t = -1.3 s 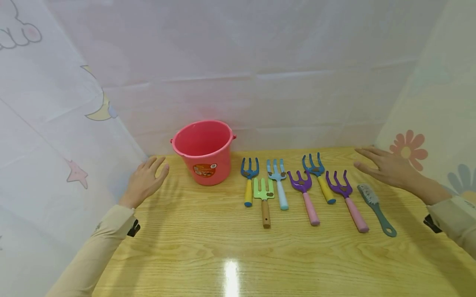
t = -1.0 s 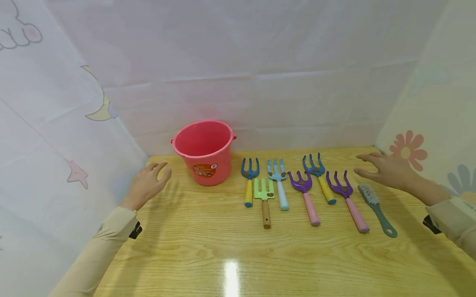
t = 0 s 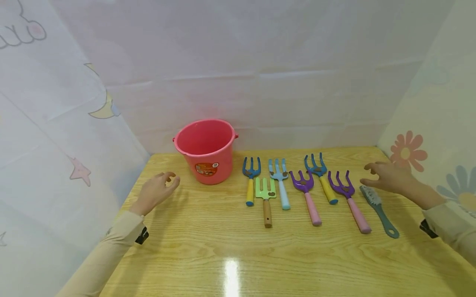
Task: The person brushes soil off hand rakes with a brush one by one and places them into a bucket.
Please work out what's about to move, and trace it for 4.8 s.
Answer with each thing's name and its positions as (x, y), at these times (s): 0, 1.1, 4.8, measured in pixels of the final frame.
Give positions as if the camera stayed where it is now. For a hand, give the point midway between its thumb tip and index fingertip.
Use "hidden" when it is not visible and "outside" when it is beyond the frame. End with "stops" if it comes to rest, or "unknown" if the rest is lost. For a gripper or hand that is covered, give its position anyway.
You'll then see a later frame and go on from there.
left hand: (182, 178) (192, 186) (220, 192)
right hand: (370, 177) (377, 190) unknown

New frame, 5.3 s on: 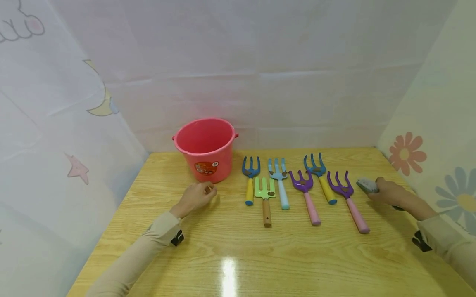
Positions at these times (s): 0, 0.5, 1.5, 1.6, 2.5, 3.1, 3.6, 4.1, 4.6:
gray-green scrub brush: (380, 195) (381, 192) (374, 182) (372, 182) (365, 183) (361, 184) (360, 183) (359, 184) (355, 184)
left hand: (220, 191) (222, 191) (226, 192) (227, 192) (231, 192) (233, 193) stops
right hand: (381, 193) (384, 189) (376, 180) (375, 180) (366, 178) (362, 179) (361, 180) (359, 180) (355, 181)

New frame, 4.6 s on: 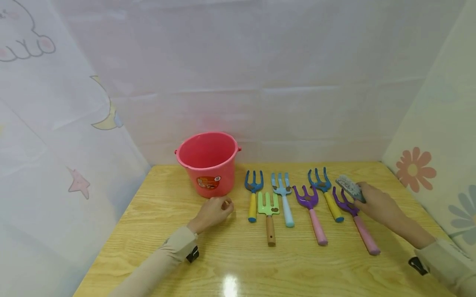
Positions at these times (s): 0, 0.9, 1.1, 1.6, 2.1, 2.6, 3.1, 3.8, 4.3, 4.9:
gray-green scrub brush: (362, 199) (356, 199) (356, 199) (354, 198) (352, 197) (350, 198) (345, 199) (341, 198) (337, 201) (332, 203)
left hand: (237, 207) (244, 206) (246, 206) (250, 202) (253, 201) (257, 205) (258, 207) (257, 203) stops
right hand: (362, 195) (356, 195) (356, 195) (354, 193) (353, 192) (350, 193) (346, 194) (341, 194) (337, 196) (330, 197)

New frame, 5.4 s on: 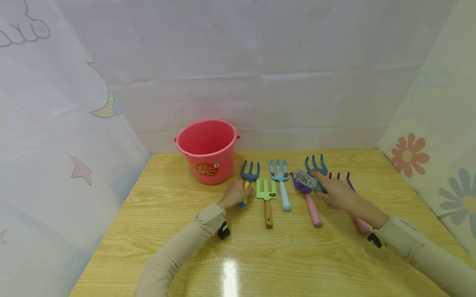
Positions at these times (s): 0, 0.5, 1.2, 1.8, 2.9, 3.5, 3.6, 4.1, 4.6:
gray-green scrub brush: (321, 189) (319, 188) (309, 186) (305, 186) (291, 181) (275, 179) stops
right hand: (318, 184) (320, 185) (314, 188) (307, 186) (292, 183) (278, 184) stops

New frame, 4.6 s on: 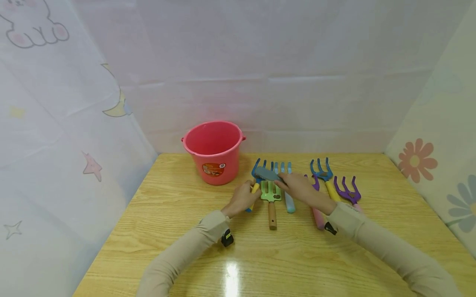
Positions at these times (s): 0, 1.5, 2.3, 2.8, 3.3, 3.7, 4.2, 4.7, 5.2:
gray-green scrub brush: (281, 180) (283, 176) (281, 182) (281, 179) (288, 177) (289, 181) (292, 183) stops
blue hand rake with yellow handle: (257, 184) (257, 183) (255, 182) (252, 182) (250, 180) (251, 181) (251, 181) (252, 175) (253, 170)
left hand: (263, 189) (263, 189) (262, 188) (258, 188) (257, 187) (257, 188) (256, 188) (258, 184) (259, 177)
right hand: (283, 184) (284, 179) (281, 182) (283, 179) (290, 179) (291, 183) stops

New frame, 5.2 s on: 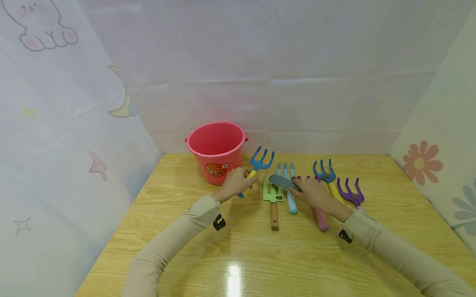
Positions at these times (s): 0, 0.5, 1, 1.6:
blue hand rake with yellow handle: (255, 171) (255, 164) (249, 156) (241, 146)
left hand: (261, 177) (261, 170) (254, 163) (248, 150)

